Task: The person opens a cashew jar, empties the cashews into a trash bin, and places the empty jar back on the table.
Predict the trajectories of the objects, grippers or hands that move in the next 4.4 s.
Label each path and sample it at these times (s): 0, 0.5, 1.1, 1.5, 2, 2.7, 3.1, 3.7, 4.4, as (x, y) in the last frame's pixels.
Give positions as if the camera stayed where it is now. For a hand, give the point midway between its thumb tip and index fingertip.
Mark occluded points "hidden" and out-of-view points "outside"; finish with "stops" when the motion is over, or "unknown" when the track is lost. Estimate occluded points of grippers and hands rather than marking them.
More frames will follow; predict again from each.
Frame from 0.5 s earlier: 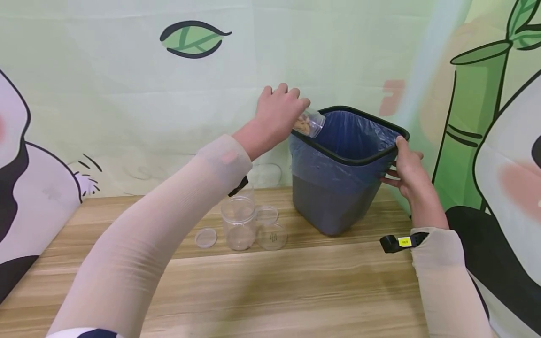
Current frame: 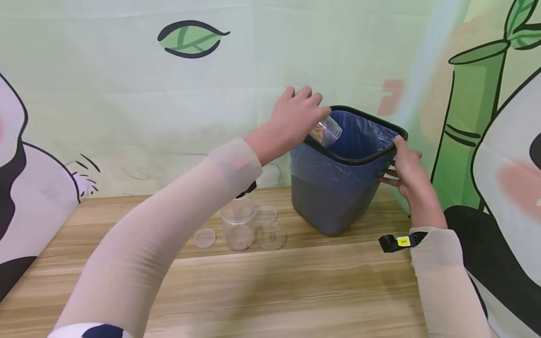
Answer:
small clear plastic cashew jar: (325, 130) (332, 136) (346, 143) (329, 132) (302, 119) (258, 114) (235, 130) (216, 150) (184, 193)
left hand: (308, 123) (318, 126) (334, 132) (316, 121) (286, 113) (252, 125) (233, 140) (216, 159) (192, 198)

